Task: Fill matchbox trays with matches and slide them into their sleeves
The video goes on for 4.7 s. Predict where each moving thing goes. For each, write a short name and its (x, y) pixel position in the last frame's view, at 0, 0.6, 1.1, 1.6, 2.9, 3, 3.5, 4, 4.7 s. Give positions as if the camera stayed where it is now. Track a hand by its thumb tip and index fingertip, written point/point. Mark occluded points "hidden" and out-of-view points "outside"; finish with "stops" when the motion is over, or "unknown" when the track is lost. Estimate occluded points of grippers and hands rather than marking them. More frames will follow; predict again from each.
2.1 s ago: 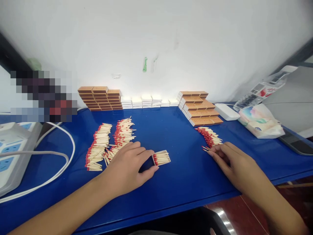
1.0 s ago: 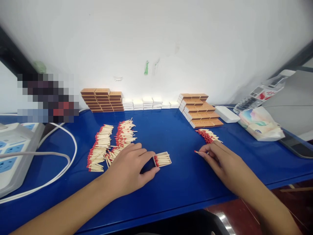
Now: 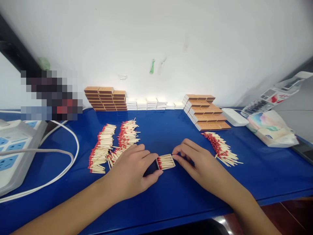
white matchbox tray filled with matches: (166, 163) (166, 162) (165, 162) (164, 162) (160, 157) (158, 149) (141, 125) (143, 129) (145, 131)
orange matchbox sleeve: (120, 93) (120, 93) (120, 93) (120, 93) (160, 104) (166, 110) (157, 121) (156, 123) (159, 121)
left hand: (161, 169)/(158, 160) (161, 169)/(158, 159) (159, 169)/(157, 161) (157, 169)/(157, 160) (154, 163)/(156, 155) (151, 154)/(153, 147) (137, 131)/(135, 123) (140, 135)/(138, 127) (140, 137)/(142, 127)
right hand: (176, 155)/(175, 159) (172, 155)/(172, 161) (170, 155)/(170, 160) (153, 111)/(153, 113) (164, 98)/(171, 111) (171, 104)/(175, 117) (162, 115)/(163, 128) (161, 116)/(161, 128) (164, 114)/(163, 128)

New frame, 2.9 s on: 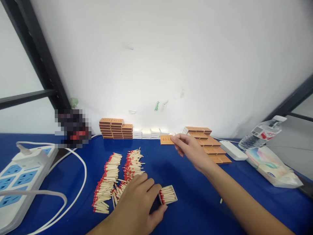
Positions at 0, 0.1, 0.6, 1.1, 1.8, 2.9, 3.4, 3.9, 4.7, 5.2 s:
white matchbox tray filled with matches: (168, 195) (166, 185) (150, 158) (152, 163) (154, 165) (156, 167) (157, 165) (156, 165) (158, 169) (159, 167)
orange matchbox sleeve: (167, 140) (173, 145) (166, 155) (165, 157) (168, 157) (167, 161) (167, 161) (168, 161) stops
left hand: (162, 201)/(164, 191) (159, 190)/(161, 182) (147, 165)/(145, 156) (149, 169)/(147, 160) (149, 171)/(151, 161) (153, 176)/(161, 162) (150, 173)/(159, 165) (148, 173)/(160, 166) (152, 177)/(163, 167) (151, 176)/(162, 168)
right hand: (171, 135)/(177, 145) (177, 140)/(180, 150) (169, 150)/(170, 161) (169, 152)/(168, 162) (172, 150)/(171, 162) (168, 155)/(165, 155) (168, 154)/(166, 156) (169, 154)/(166, 155) (169, 155)/(163, 154) (171, 154)/(166, 156)

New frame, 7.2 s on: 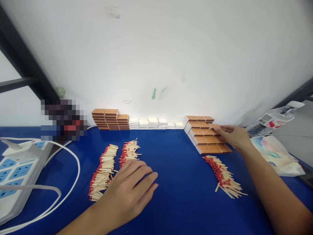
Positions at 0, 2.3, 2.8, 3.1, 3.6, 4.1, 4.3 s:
white matchbox tray: hidden (178, 124) (178, 124) (178, 124) (174, 124) (170, 124) (171, 122)

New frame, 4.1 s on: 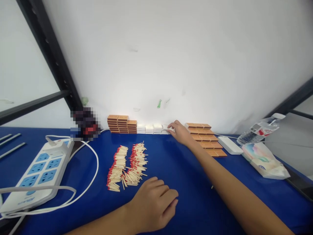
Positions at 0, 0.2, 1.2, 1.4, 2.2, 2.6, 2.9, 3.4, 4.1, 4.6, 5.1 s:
white matchbox tray: (172, 129) (174, 127) (177, 190) (177, 191) (177, 190) (182, 199) (183, 199) (170, 178) (164, 170) (162, 166) (162, 166)
pile of red-tipped matches: hidden hidden (215, 170) (215, 170) (212, 174) (197, 172) (179, 156) (170, 144) (175, 147) stops
left hand: (174, 196)/(177, 197) (171, 190)/(174, 189) (171, 193)/(178, 187) (171, 194)/(179, 187) (172, 195)/(180, 185) (176, 203)/(184, 193) (178, 205)/(185, 195) (165, 182)/(169, 173) (162, 174)/(164, 162) (159, 169)/(160, 162) (158, 169)/(159, 162)
right hand: (168, 129)/(168, 129) (172, 129)/(172, 131) (209, 180)/(208, 155) (210, 179)/(209, 156) (203, 181)/(199, 159) (189, 177)/(186, 159) (174, 160)/(171, 149) (165, 145)/(164, 137) (184, 159)/(186, 159) (184, 157)/(186, 160) (182, 160)/(182, 158)

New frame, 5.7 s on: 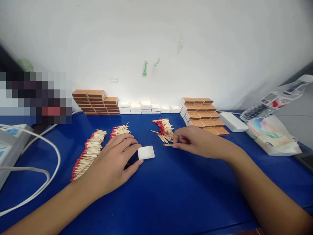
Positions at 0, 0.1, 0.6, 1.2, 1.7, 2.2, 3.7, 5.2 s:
few red-tipped matches: (169, 144) (169, 145) (167, 147) (148, 156) (149, 159) (149, 159) (149, 159) hidden
few red-tipped matches: hidden hidden hidden hidden hidden hidden (160, 140) (149, 154)
right hand: (175, 144)/(180, 147) (176, 146)/(181, 148) (171, 144)/(177, 148) (154, 154)/(154, 153) (178, 142)/(181, 143) (167, 139)/(174, 144) (163, 141)/(165, 144) (155, 149)/(153, 149)

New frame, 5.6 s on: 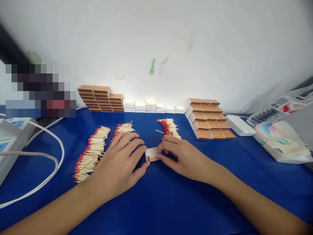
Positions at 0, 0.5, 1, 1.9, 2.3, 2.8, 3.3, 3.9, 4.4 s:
few red-tipped matches: hidden (165, 139) (165, 138) (164, 141) (164, 143) (158, 147) hidden hidden hidden
few red-tipped matches: hidden hidden hidden hidden hidden hidden hidden (167, 141) (158, 149)
right hand: (161, 153)/(160, 156) (169, 141)/(170, 144) (169, 140)/(168, 142) (169, 140)/(169, 143) (167, 143)/(168, 144) (162, 146)/(163, 148) (175, 135)/(175, 138) (171, 141)/(173, 144) (162, 148)/(163, 150)

